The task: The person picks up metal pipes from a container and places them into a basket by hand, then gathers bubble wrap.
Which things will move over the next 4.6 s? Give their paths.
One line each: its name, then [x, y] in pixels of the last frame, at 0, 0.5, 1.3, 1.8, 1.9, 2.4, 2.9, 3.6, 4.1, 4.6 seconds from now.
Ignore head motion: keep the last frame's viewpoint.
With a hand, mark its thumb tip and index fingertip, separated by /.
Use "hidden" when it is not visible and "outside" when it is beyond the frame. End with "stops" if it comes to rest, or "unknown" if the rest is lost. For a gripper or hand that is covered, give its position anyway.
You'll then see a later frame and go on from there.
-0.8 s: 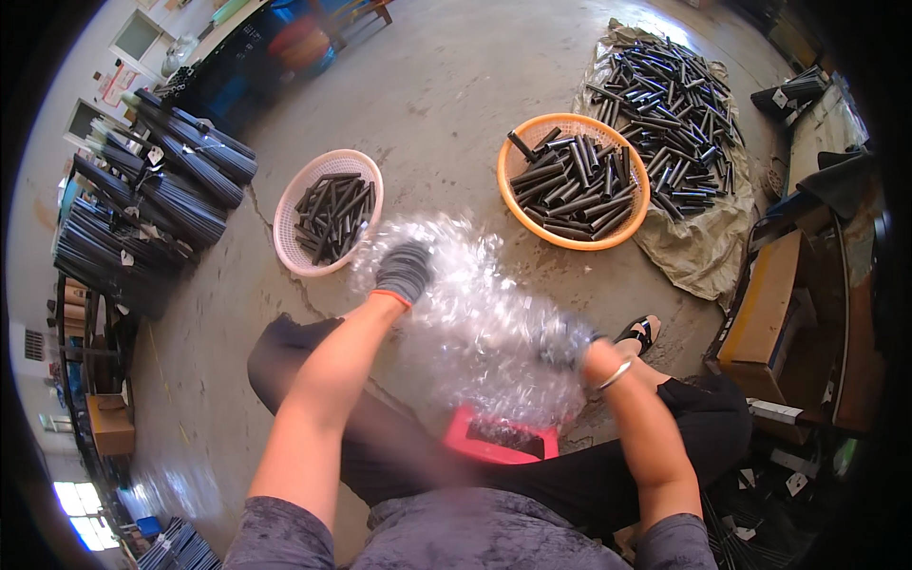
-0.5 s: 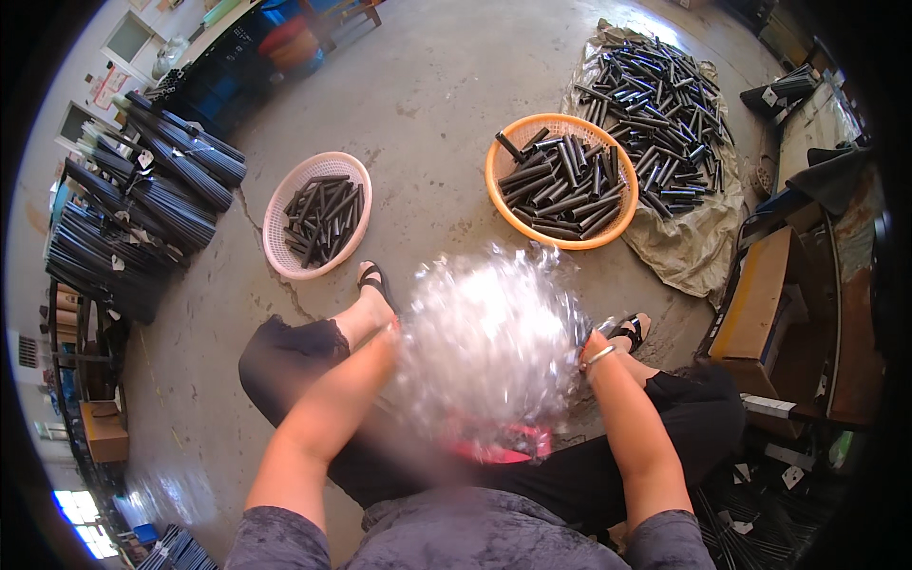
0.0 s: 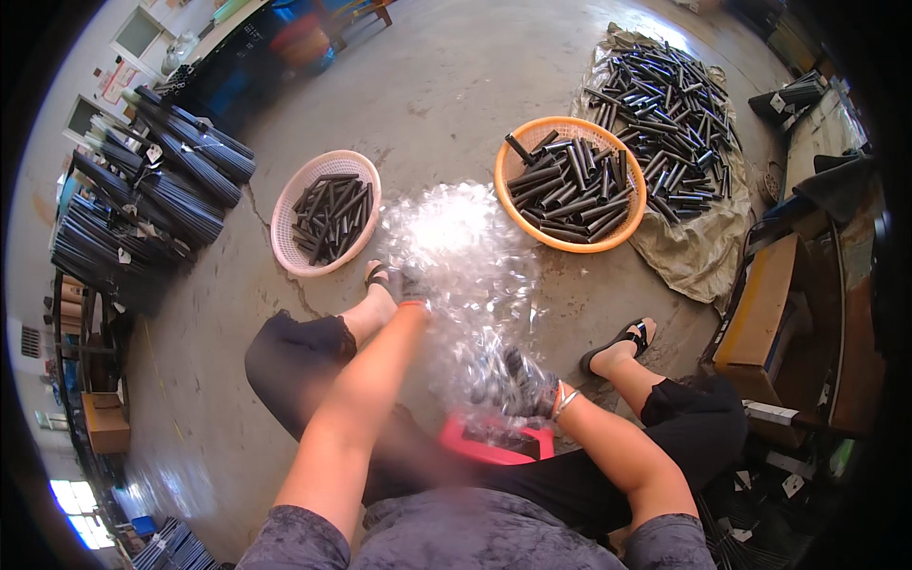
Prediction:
bundle of clear plastic wrap: [459, 285] [501, 377] [490, 367] [440, 275] [439, 268] [501, 369] [444, 299] [473, 288] [488, 363] [520, 363]
left hand: [442, 270]/[436, 261] [480, 352]/[481, 340] [454, 344]/[454, 332] [460, 296]/[454, 285] [451, 293]/[445, 282] [485, 336]/[485, 322] [440, 310]/[434, 297] [488, 339]/[486, 327] [489, 325]/[482, 313] [513, 394]/[535, 356]
right hand: [489, 387]/[467, 367] [535, 341]/[525, 322] [528, 317]/[522, 304] [481, 386]/[460, 372] [483, 399]/[460, 392] [534, 304]/[530, 285] [508, 357]/[490, 350] [505, 349]/[495, 341] [505, 347]/[505, 321] [536, 374]/[537, 359]

